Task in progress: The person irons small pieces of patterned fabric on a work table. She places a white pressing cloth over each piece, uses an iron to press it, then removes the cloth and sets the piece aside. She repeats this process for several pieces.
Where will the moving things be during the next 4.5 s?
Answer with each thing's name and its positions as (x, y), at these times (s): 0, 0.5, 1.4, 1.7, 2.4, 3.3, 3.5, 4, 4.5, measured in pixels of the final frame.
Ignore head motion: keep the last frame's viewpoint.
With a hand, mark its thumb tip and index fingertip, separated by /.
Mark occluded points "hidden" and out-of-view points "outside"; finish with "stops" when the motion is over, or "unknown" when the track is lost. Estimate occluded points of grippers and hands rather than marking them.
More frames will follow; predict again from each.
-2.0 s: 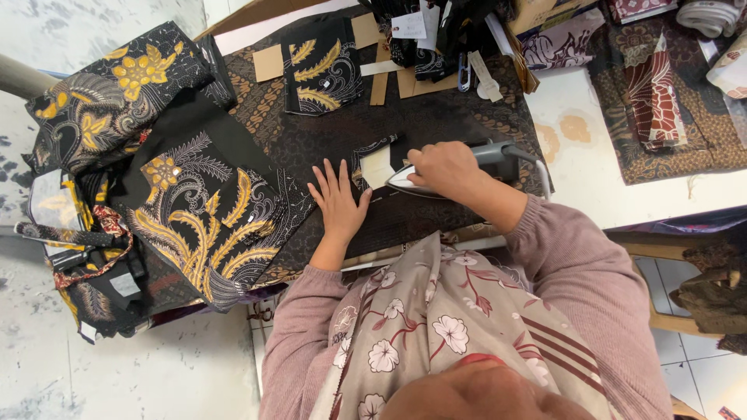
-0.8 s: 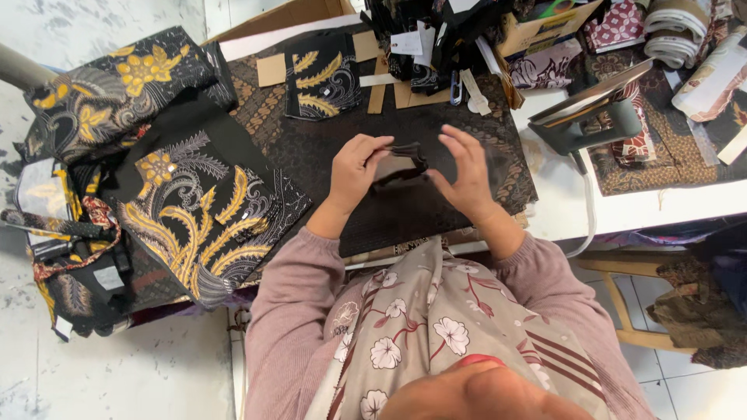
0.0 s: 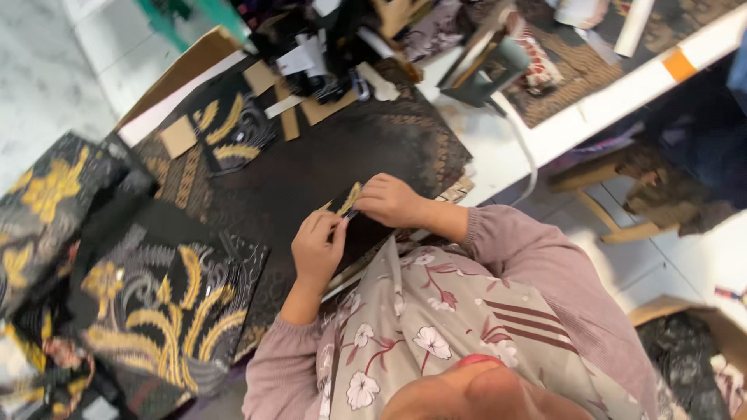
folded black and yellow batik pocket piece: (345, 203) (345, 211) (315, 187) (328, 198) (322, 198) (336, 200) (333, 203) (326, 206) (322, 240)
cream pocket-shaped pressing template: hidden hidden (327, 198) (328, 128) (380, 96) stops
left hand: (342, 223)/(338, 226) (333, 212)/(335, 215) (347, 221)/(348, 208) (345, 224)/(344, 207) (321, 230)/(312, 237) (335, 208)/(314, 181) (335, 209)/(315, 182) (325, 252)/(318, 240) (299, 276)/(294, 267)
right hand: (365, 211)/(356, 206) (361, 228)/(352, 225) (326, 185)/(319, 179) (348, 108)/(344, 99) (346, 208)/(355, 199) (338, 210)/(323, 179) (336, 212)/(322, 179) (365, 218)/(358, 209) (340, 226)/(332, 229)

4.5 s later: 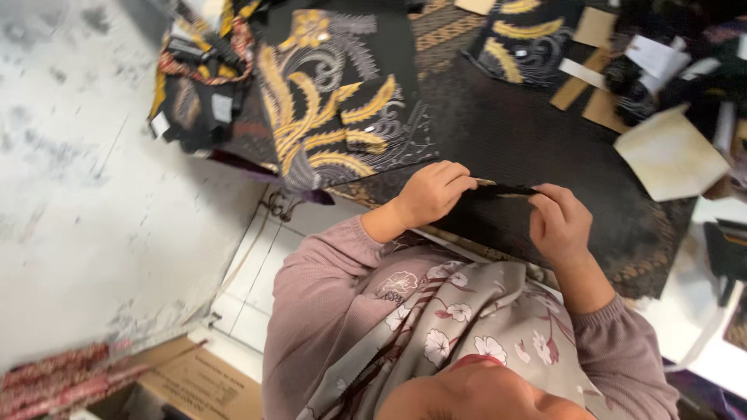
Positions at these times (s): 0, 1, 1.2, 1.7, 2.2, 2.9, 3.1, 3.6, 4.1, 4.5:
folded black and yellow batik pocket piece: (504, 190) (368, 89) (371, 88) (385, 85) stops
cream pocket-shaped pressing template: (670, 155) (670, 155) (670, 155) (670, 155) (670, 155) (670, 155) (670, 155) (663, 153) (631, 203) (673, 163)
flat black and yellow batik pocket piece: (524, 39) (524, 39) (524, 39) (524, 39) (546, 9) (542, 85) (522, 128) (533, 136) (536, 150) (559, 153)
left hand: (460, 192)/(471, 184) (355, 110)/(331, 84) (352, 109)/(334, 86) (483, 126)/(492, 103) (539, 48)/(547, 34) (504, 94)/(511, 91) (484, 174)/(492, 185) (530, 204)/(558, 177) (536, 215)/(566, 193) (554, 235)/(587, 217)
right hand: (536, 201)/(532, 197) (390, 87)/(386, 63) (397, 122)/(392, 102) (601, 183)/(631, 165) (612, 200)/(639, 183) (607, 202)/(632, 187) (606, 204)/(631, 189) (624, 190)/(644, 174) (587, 237)/(623, 210) (652, 218)/(656, 197)

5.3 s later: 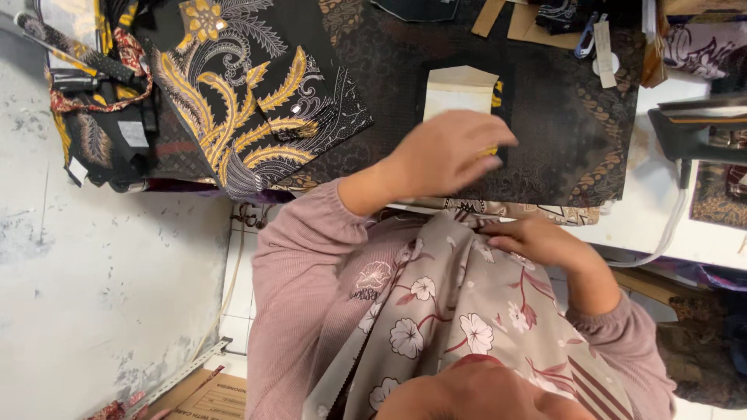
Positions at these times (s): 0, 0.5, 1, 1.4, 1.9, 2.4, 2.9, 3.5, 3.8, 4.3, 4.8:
cream pocket-shaped pressing template: (459, 97) (466, 118) (487, 128) (485, 126) (485, 124) (485, 118) (474, 128) (472, 127) (473, 124) (470, 123) (477, 125)
left hand: (481, 168)/(494, 143) (439, 127)/(440, 91) (449, 144)/(450, 108) (378, 399)/(384, 404) (409, 395)/(423, 394) (427, 375)/(439, 371) (450, 212)/(459, 184) (461, 165)/(461, 127) (459, 161)/(462, 125) (457, 162)/(459, 128) (458, 164)/(462, 132)
right hand: (494, 233)/(487, 217) (464, 168)/(470, 133) (475, 156)/(482, 126) (485, 143)/(493, 119) (482, 142)/(490, 119) (483, 138)/(491, 115) (480, 157)/(489, 135) (474, 168)/(486, 145) (472, 170)/(484, 143) stops

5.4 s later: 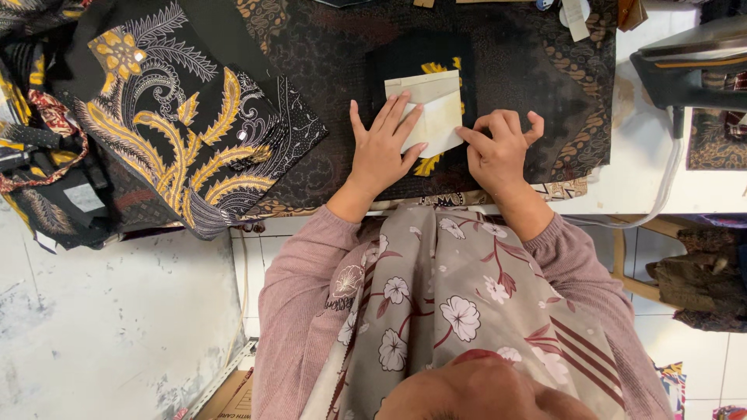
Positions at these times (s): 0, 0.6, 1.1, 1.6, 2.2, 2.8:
cream pocket-shaped pressing template: (425, 112) (426, 113) (425, 115) (425, 117) (426, 116) (422, 95)
left hand: (425, 144)/(419, 107) (426, 145)/(419, 108) (425, 147)/(418, 110) (426, 148)/(419, 111) (426, 151)/(415, 114) (441, 149)/(443, 84)
right hand: (474, 134)/(458, 133) (473, 134)/(458, 134) (469, 134)/(457, 137) (492, 134)/(479, 122) (472, 149)/(451, 143) (472, 145)/(450, 138)

